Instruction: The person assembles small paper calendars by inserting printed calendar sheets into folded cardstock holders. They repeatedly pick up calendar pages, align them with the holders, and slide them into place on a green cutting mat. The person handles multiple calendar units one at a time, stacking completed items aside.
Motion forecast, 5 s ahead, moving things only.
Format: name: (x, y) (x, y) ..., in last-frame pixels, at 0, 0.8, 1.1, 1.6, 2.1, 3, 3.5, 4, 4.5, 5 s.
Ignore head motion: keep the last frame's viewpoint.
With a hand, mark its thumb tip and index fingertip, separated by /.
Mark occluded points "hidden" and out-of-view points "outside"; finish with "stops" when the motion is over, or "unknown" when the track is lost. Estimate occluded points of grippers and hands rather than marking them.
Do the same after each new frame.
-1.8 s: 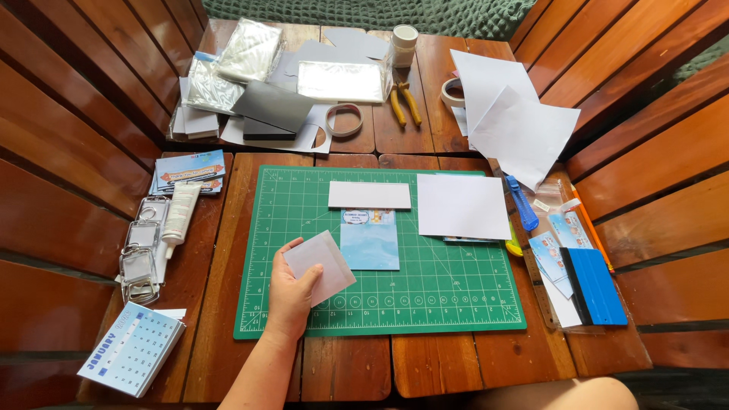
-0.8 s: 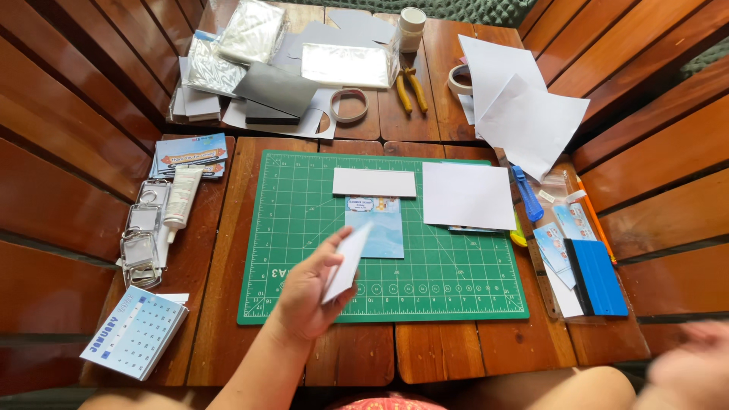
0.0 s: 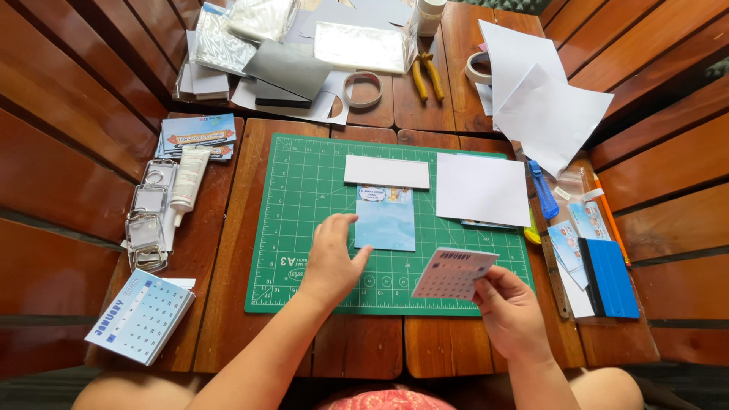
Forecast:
small January calendar pad: (456, 274) (468, 247) (424, 240) (390, 225) (388, 226) (421, 210) (451, 188) stops
white rectangular cardboard strip: (386, 172) (386, 172) (386, 172) (386, 172) (386, 172) (386, 172) (394, 175) (401, 171) (401, 175) (404, 176)
left hand: (369, 250)/(358, 220) (375, 248)/(365, 230) (358, 229)/(359, 219) (356, 228)/(357, 211) (355, 233)/(357, 213) (374, 192)/(367, 163) (379, 193)/(374, 162) (386, 183)/(345, 168) (400, 176)/(357, 164) (397, 178)/(351, 160)
right hand: (480, 286)/(477, 268) (490, 260)/(497, 243) (449, 247)/(453, 228) (417, 231)/(420, 212) (414, 231)/(417, 215) (441, 220)/(443, 201) (465, 207)/(465, 190) stops

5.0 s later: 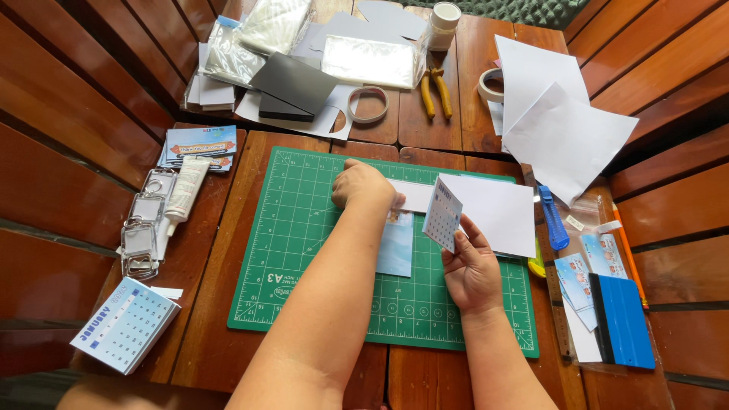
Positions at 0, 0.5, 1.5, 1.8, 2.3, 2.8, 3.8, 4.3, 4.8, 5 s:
small January calendar pad: (443, 214) (448, 214) (411, 206) (404, 179) (405, 177) (399, 179) (391, 183) (429, 189) (428, 169) (434, 176)
light blue printed backing card: (394, 244) (379, 237) (375, 227) (378, 226) (378, 223) (376, 218) (376, 219) (374, 215) stops
white rectangular cardboard strip: (403, 196) (398, 190) (393, 173) (369, 171) (366, 167) (389, 150) (390, 156) (385, 166) stops
left hand: (396, 197)/(350, 176) (383, 184)/(367, 184) (362, 175)/(370, 177) (365, 176)/(366, 178) (371, 188)/(368, 176) (368, 184)/(371, 172) (355, 175)/(366, 173) (347, 171)/(357, 168) stops
right hand: (459, 233)/(461, 215) (464, 234)/(467, 214) (429, 211)/(435, 199) (424, 186)/(433, 175) (426, 182)/(435, 169) (422, 182)/(429, 169) (415, 186)/(422, 171) (447, 201)/(456, 190) (447, 184)/(455, 172) (449, 193)/(456, 181)

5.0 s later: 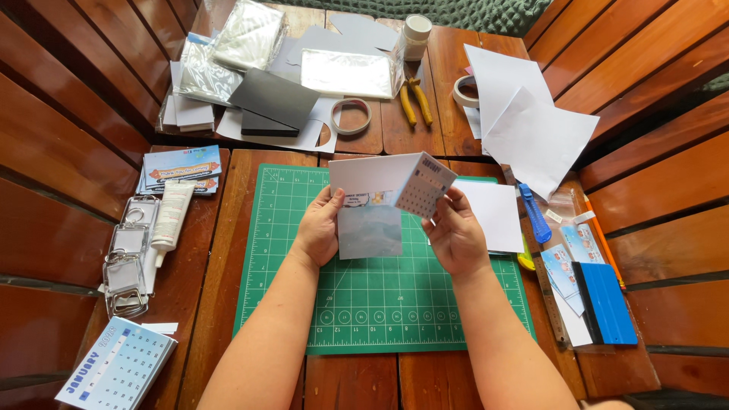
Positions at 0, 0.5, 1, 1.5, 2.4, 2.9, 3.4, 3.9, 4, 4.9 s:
small January calendar pad: (425, 186) (370, 240) (371, 234) stops
light blue printed backing card: (369, 224) (369, 207) stops
right hand: (441, 201)/(446, 189) (396, 242)/(402, 227) stops

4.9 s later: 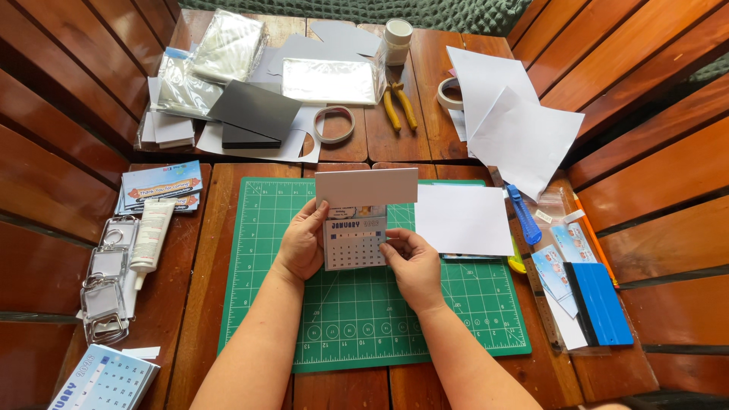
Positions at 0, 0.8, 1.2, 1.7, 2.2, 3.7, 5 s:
left hand: (325, 201)/(336, 192) (325, 200)/(336, 192) (324, 200)/(335, 192) (325, 199)/(335, 191) (325, 200)/(336, 192) (323, 198)/(334, 191) (350, 218)/(346, 196)
right hand: (381, 245)/(385, 231) (382, 245)/(385, 231) (382, 246)/(387, 232) (381, 246)/(386, 232) (381, 246)/(386, 233) (359, 218)/(368, 220) (369, 200)/(371, 205)

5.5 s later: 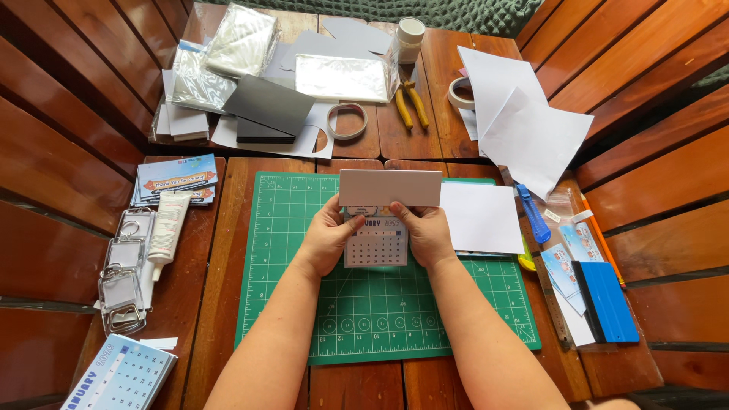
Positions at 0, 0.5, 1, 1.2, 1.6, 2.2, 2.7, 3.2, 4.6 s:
white rectangular cardboard strip: (390, 188) (393, 188) (383, 189) (384, 190) (383, 190) (372, 188) (370, 194) (370, 194) (373, 199)
left hand: (365, 214)/(363, 191) (363, 211)/(358, 179) (350, 197)/(356, 194) (349, 198)/(355, 195) (349, 197)/(354, 195) (346, 194)/(351, 189) (346, 196)/(348, 193) (347, 195)/(348, 192) (346, 200)/(350, 197)
right hand: (385, 196)/(386, 202) (388, 198)/(388, 203) (377, 223)/(382, 223) (377, 222)/(381, 224) (386, 217)/(384, 225) (356, 252)/(376, 217) (345, 256)/(364, 219) (339, 257)/(353, 219) (373, 313)/(361, 294)

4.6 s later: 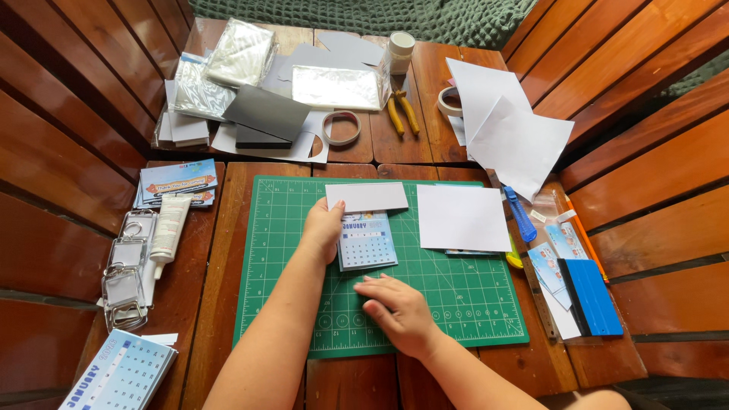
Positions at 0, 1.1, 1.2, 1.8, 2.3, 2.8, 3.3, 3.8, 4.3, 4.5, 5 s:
small January calendar pad: (367, 243) (367, 274) (368, 274) (365, 271) (367, 266) stops
light blue printed backing card: (364, 216) (376, 293) stops
white rectangular cardboard strip: (367, 197) (390, 231) stops
left hand: (342, 201)/(345, 199) (352, 301)/(353, 278) (355, 297)/(353, 280) (354, 292)/(355, 285) (357, 259)/(347, 261) (357, 234)/(348, 243) (354, 228)/(354, 238) (355, 229)/(356, 238) (356, 229)/(359, 236) (356, 230)/(360, 237) (356, 236)/(359, 240)
right hand: (367, 305)/(356, 288) (412, 302)/(409, 295) (412, 302)/(409, 295) (410, 302)/(408, 297) (398, 311)/(399, 288) (392, 314)/(391, 291) stops

